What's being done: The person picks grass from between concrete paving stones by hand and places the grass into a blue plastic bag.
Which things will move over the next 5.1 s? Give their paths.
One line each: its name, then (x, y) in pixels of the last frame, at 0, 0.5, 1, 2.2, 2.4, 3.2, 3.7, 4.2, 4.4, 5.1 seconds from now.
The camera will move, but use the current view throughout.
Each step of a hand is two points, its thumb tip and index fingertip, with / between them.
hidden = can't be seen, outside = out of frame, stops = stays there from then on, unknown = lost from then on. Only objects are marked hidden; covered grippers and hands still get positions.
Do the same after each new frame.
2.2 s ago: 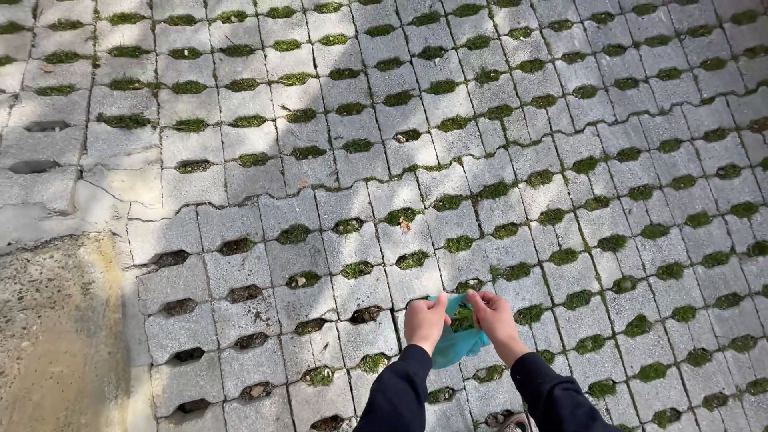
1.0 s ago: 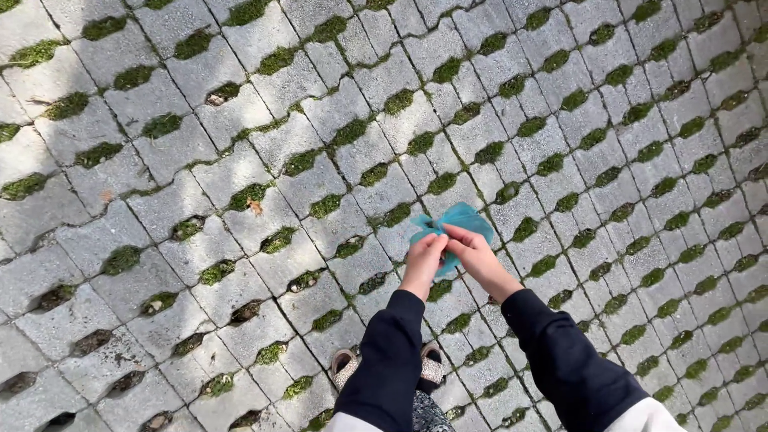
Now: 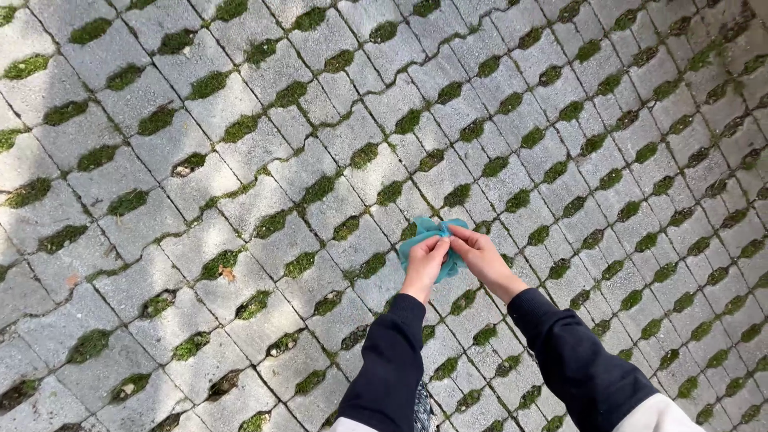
blue plastic bag: (430, 246) (439, 175) (543, 74) outside outside outside outside outside outside outside
left hand: (448, 240)/(452, 246) (494, 164)/(492, 173) (577, 54)/(576, 69) outside outside outside outside outside outside outside
right hand: (450, 238)/(442, 225) (491, 162)/(488, 147) (603, 32)/(592, 18) outside outside outside outside outside outside outside

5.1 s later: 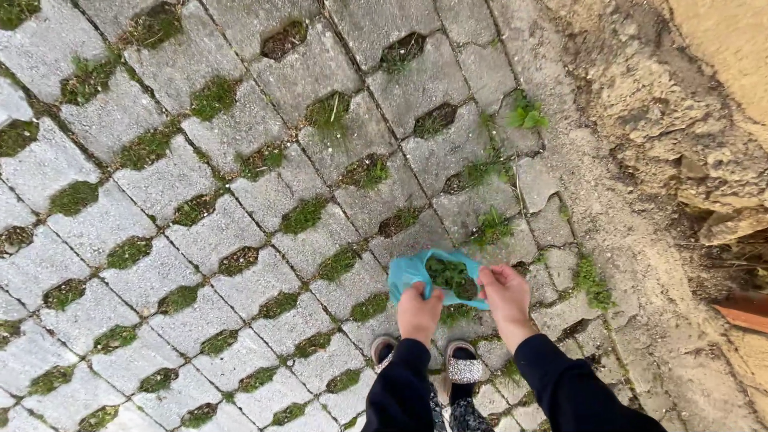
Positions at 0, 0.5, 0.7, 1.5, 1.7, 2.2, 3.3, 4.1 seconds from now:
blue plastic bag: (434, 278) (472, 256) (477, 251) (502, 259) (495, 266) (481, 181) (436, 170) (436, 170)
left hand: (438, 291)/(432, 300) (469, 252)/(462, 254) (490, 247)/(479, 249) (534, 271)/(529, 276) (491, 312)/(467, 308) (448, 150)/(450, 173) (531, 121)/(533, 106) (517, 135)/(519, 142)
right hand: (478, 273)/(480, 273) (517, 254)/(523, 246) (520, 243)/(526, 230) (535, 284)/(535, 247) (555, 279)/(561, 274) (535, 165)/(527, 167) (563, 112)/(557, 120) (515, 125)/(508, 136)

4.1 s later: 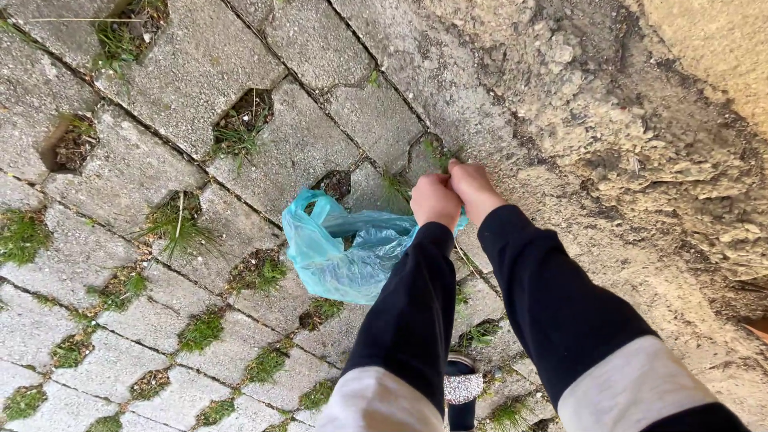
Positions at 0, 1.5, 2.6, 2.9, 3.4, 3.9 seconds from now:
blue plastic bag: (354, 248) (354, 248) (384, 259) (387, 257) (314, 265) (326, 337)
leafy green weed clump: (444, 161) (447, 167) (361, 212) (331, 252) (267, 264) hidden
left hand: (451, 182)/(457, 188) (439, 180)/(445, 165) (315, 201)/(319, 210) (279, 235)/(288, 222) (174, 254)/(180, 248) (237, 266)/(242, 258)
right hand: (449, 163)/(446, 174) (458, 156)/(450, 174) (366, 180)/(353, 196) (315, 234)/(328, 262) (293, 272)/(306, 256) (362, 282)/(413, 264)

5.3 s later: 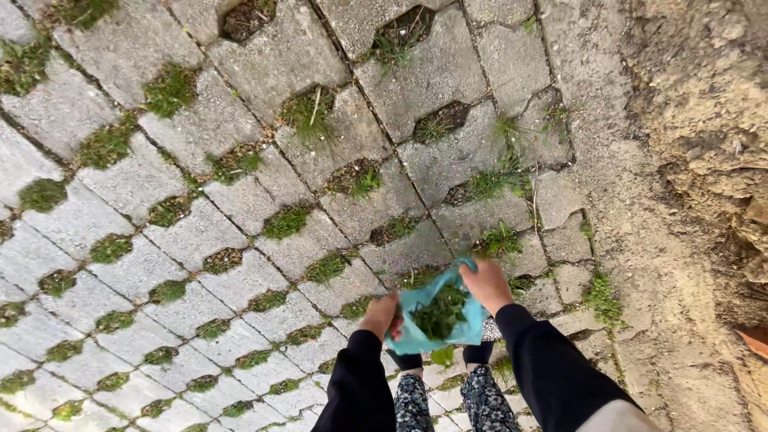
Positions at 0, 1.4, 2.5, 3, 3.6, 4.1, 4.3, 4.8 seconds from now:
green grass clump: (498, 241) (500, 238) (502, 238) (501, 239) (495, 244) (488, 262) hidden hidden
left hand: (398, 300)/(403, 315) (495, 251)/(486, 240) (492, 256)/(501, 259) (483, 247)/(487, 242) (497, 253)/(494, 249) (491, 281)/(494, 282) (486, 269)/(487, 273) (474, 260)/(477, 256)
right hand: (459, 270)/(464, 283) (505, 248)/(512, 240) (495, 251)/(495, 266) (505, 246)/(516, 235) (500, 246)/(499, 244) (494, 276)/(491, 282) (487, 283)/(483, 281) (500, 258)/(512, 252)

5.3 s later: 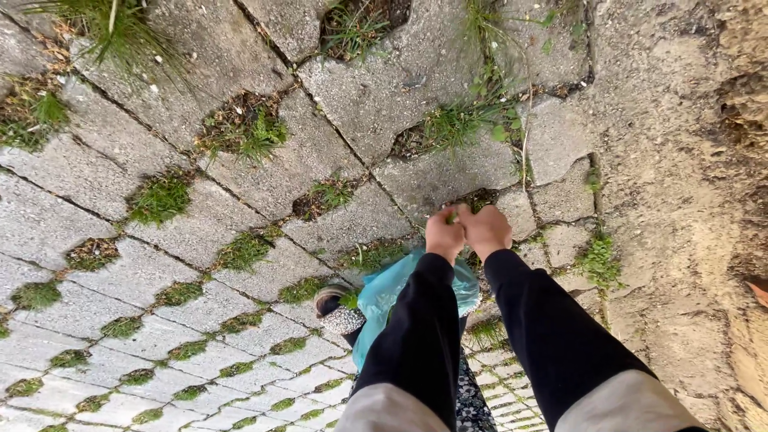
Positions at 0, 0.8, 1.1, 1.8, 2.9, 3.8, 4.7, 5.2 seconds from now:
blue plastic bag: (396, 300) (396, 300) (396, 300) (398, 309) (406, 301) (396, 306) (441, 318) (446, 308)
left hand: (462, 225)/(465, 209) (463, 241)/(461, 226) (447, 247)/(450, 236) (369, 251)/(386, 268) (385, 295)/(383, 284) (383, 342)/(381, 333) (440, 325)/(437, 332) (425, 312)/(415, 314)
right hand: (461, 209)/(466, 236) (473, 209)/(485, 231) (471, 220)/(458, 232) (383, 301)/(398, 275) (439, 314)/(437, 323) (429, 331)/(434, 325) (479, 334)/(482, 330) (450, 245)/(461, 249)

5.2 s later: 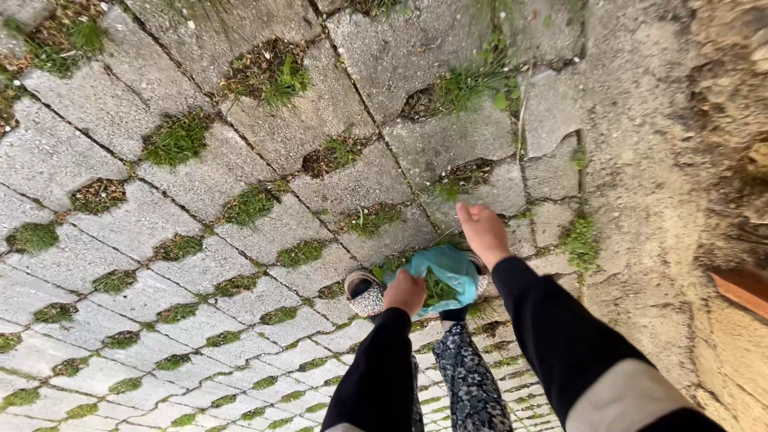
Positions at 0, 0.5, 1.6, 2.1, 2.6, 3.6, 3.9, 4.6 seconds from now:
small grass tuft: (448, 190) (448, 189) (448, 183) (448, 183) (448, 184) (461, 199) (456, 227) hidden
left hand: (421, 278)/(410, 281) (427, 226)/(429, 229) (422, 230)/(426, 238) (422, 232)/(427, 239) (427, 207)/(434, 213) (420, 274)/(410, 270) (373, 268)/(373, 267) (444, 302)/(458, 294)
right hand: (452, 204)/(460, 214) (436, 186)/(450, 211) (450, 191)/(448, 208) (454, 189)/(461, 210) (452, 190)/(464, 210) (459, 213)/(463, 228) (456, 232)/(460, 235) (450, 302)/(462, 300)

